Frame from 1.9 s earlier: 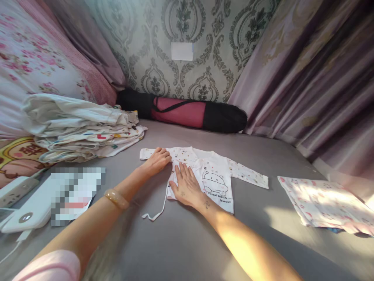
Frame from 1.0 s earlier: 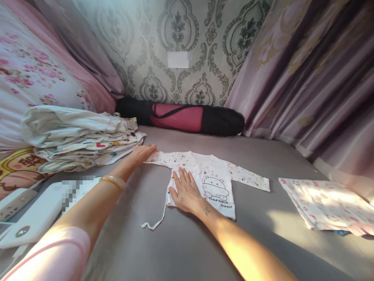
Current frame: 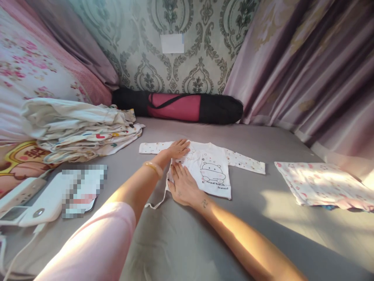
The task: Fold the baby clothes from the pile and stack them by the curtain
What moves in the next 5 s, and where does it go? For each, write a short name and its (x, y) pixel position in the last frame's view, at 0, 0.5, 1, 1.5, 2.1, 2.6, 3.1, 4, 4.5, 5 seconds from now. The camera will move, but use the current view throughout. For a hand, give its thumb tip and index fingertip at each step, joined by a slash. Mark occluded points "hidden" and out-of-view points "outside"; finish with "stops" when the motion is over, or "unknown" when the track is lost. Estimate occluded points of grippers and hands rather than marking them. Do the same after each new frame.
left hand: (188, 150)/(189, 143) (189, 150)/(189, 142) (191, 189)/(191, 192) (188, 189)/(193, 185) (191, 196)/(193, 181) (159, 199)/(154, 203) (159, 159)/(156, 159) (201, 174)/(201, 164) (216, 157)/(219, 156) (227, 160)/(225, 152)
right hand: (169, 182)/(172, 166) (164, 223)/(167, 198) (196, 186)/(196, 184) (199, 183)/(193, 184) (198, 184)/(195, 171) (189, 194)/(183, 180) (186, 199)/(181, 185) (206, 178)/(207, 165) (257, 162)/(254, 159) (265, 157)/(262, 157)

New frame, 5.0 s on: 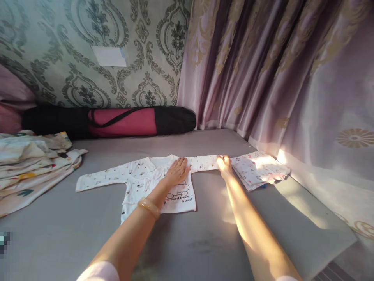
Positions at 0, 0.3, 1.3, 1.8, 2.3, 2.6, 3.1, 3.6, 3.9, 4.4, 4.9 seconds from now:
left hand: (188, 168)/(187, 160) (193, 172)/(188, 159) (177, 160)/(173, 156) (161, 163)/(159, 157) (154, 165)/(160, 160) (155, 166)/(161, 161) (156, 166)/(158, 161) (152, 168)/(151, 163) (107, 167)/(103, 167) (88, 179)/(78, 182) unknown
right hand: (218, 157)/(217, 157) (219, 155)/(219, 155) (192, 145)/(192, 145) (185, 147)/(179, 153) (176, 161)/(176, 155) (174, 166)/(181, 158) (182, 153)/(183, 149) (172, 164)/(178, 157) (155, 168)/(157, 158) (148, 168)/(151, 160) (127, 172)/(132, 162)

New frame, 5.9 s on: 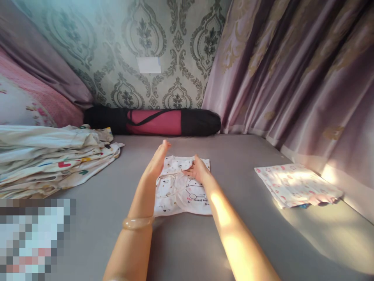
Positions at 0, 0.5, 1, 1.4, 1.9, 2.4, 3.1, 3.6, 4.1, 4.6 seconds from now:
left hand: (164, 141)/(170, 144) (163, 173)/(168, 158) (167, 163)/(170, 155) (175, 166)/(171, 159) (159, 155)/(159, 151) (153, 157)/(153, 155) (158, 157)/(158, 154) (170, 161)/(171, 157) (175, 165)/(170, 160) (184, 198)/(183, 182)
right hand: (194, 155)/(186, 159) (192, 166)/(192, 159) (189, 166)/(187, 157) (179, 170)/(179, 162) (171, 165)/(172, 156) (163, 166)/(165, 158) (169, 162)/(173, 153) (182, 161)/(184, 153) (193, 166)/(194, 158) (198, 203)/(198, 187)

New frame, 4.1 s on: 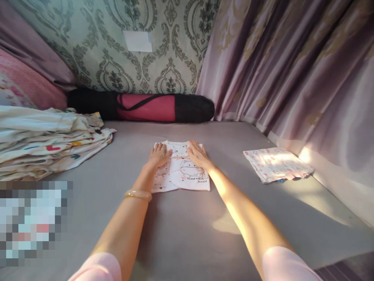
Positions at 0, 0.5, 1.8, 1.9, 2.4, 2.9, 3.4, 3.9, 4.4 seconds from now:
white printed baby shirt: (181, 166) (181, 166) (180, 165) (180, 166) (180, 162) (179, 149) stops
left hand: (170, 149)/(165, 144) (179, 177)/(178, 164) (151, 188)/(158, 185) (151, 188)/(158, 185) (151, 175)/(157, 173) (157, 143)/(159, 145) (158, 141)/(157, 144) (157, 142)/(154, 146) (175, 150)/(174, 144)
right hand: (188, 149)/(189, 142) (192, 181)/(192, 168) unknown

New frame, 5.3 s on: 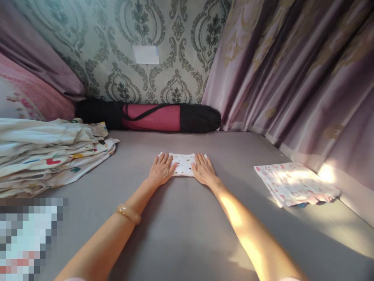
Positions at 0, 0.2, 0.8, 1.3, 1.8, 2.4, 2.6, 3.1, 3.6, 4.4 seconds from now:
left hand: (176, 164)/(173, 156) (176, 164)/(172, 156) (166, 161)/(166, 155) (162, 160)/(164, 156) (160, 157)/(163, 155) (152, 152)/(158, 153) (151, 152)/(158, 152) (149, 151)/(156, 150) (162, 156)/(163, 152) (180, 162)/(177, 154)
right hand: (192, 163)/(195, 155) (193, 164)/(196, 156) (198, 162)/(200, 155) (193, 163)/(193, 155) (179, 164)/(177, 157) (169, 163)/(169, 155) (161, 161)/(163, 153) (153, 163)/(156, 153) (179, 157)/(179, 147) (188, 163)/(189, 154)

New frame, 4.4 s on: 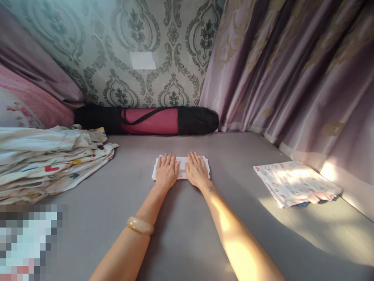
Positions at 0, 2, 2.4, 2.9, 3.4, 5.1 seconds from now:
white printed baby shirt: (181, 168) (183, 170) (183, 160) (180, 171) stops
right hand: (187, 165)/(188, 156) (213, 163)/(209, 161) (210, 162)/(205, 160) (206, 169)/(204, 171) (186, 162)/(184, 151) (195, 164)/(198, 157)

